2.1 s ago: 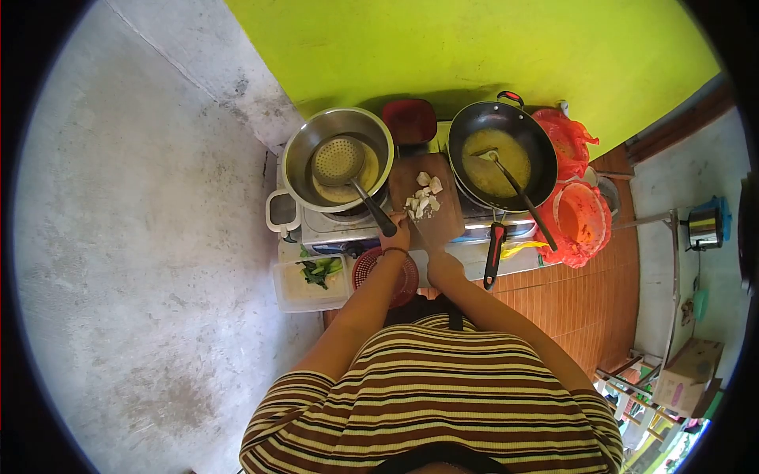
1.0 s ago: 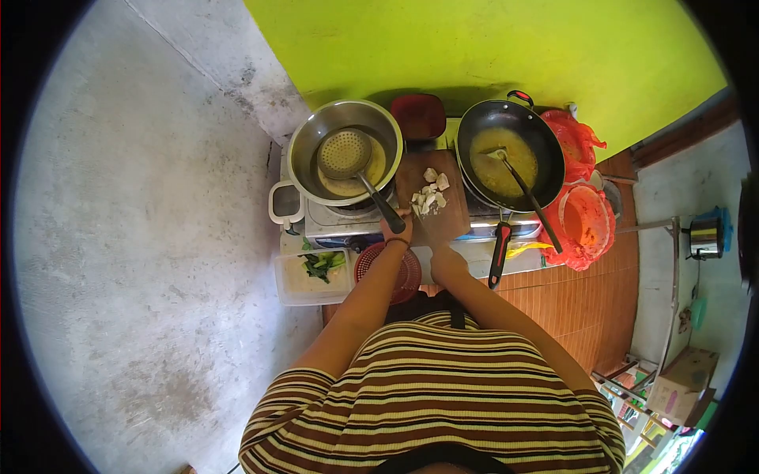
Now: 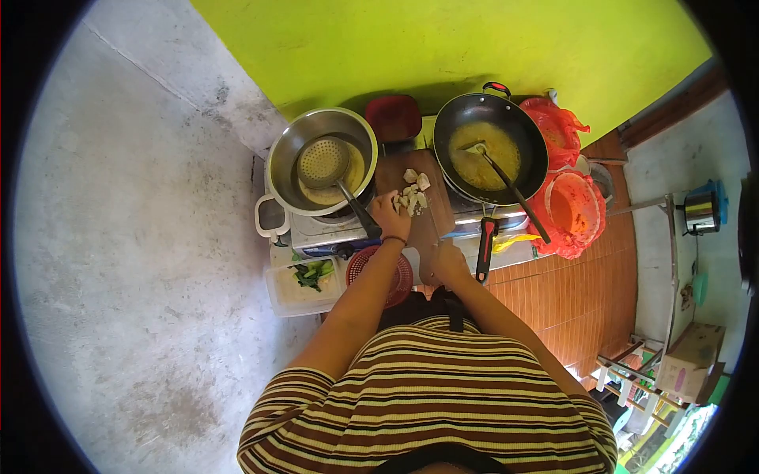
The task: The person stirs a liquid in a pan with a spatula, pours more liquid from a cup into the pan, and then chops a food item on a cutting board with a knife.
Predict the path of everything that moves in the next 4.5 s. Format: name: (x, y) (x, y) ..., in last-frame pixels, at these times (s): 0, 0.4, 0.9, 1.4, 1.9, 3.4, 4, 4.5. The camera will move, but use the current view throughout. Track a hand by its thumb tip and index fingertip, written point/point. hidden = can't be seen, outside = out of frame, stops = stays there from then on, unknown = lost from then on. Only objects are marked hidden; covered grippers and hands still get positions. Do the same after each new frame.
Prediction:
kitchen knife: (433, 228) (420, 230) (401, 264) (405, 271) (405, 250) (409, 232) stops
pale meatball-like food piece: hidden hidden (374, 262) (375, 253) (377, 242) (396, 212) stops
left hand: (399, 205)/(394, 193) (401, 207)/(396, 196) (368, 271)/(366, 264) (381, 266)/(374, 262) (379, 247)/(374, 240) (398, 222)/(397, 213) stops
right hand: (435, 248)/(447, 245) (425, 247)/(435, 246) (409, 274)/(417, 265) (411, 281)/(419, 274) (418, 271)/(426, 261) (422, 256)/(433, 253) stops

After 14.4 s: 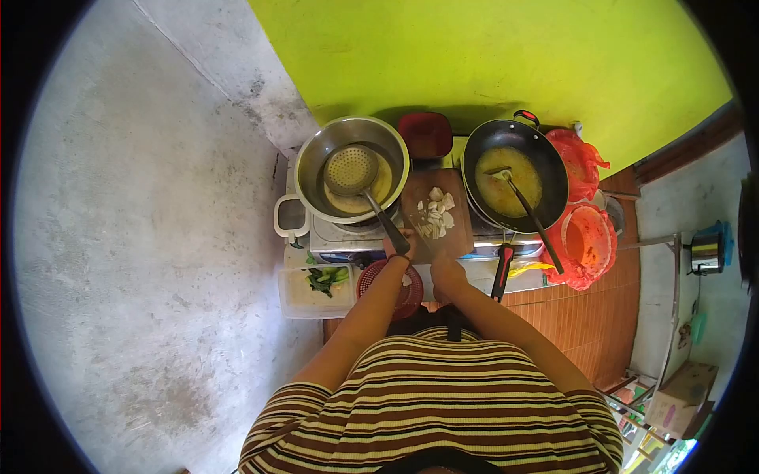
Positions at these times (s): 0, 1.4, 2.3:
kitchen knife: (423, 243) (424, 246) (418, 276)
left hand: (410, 234)/(410, 234) (412, 236)/(411, 234) (399, 265)/(396, 263)
right hand: (436, 262)/(441, 260) (437, 265)/(442, 263) (432, 292)/(441, 296)

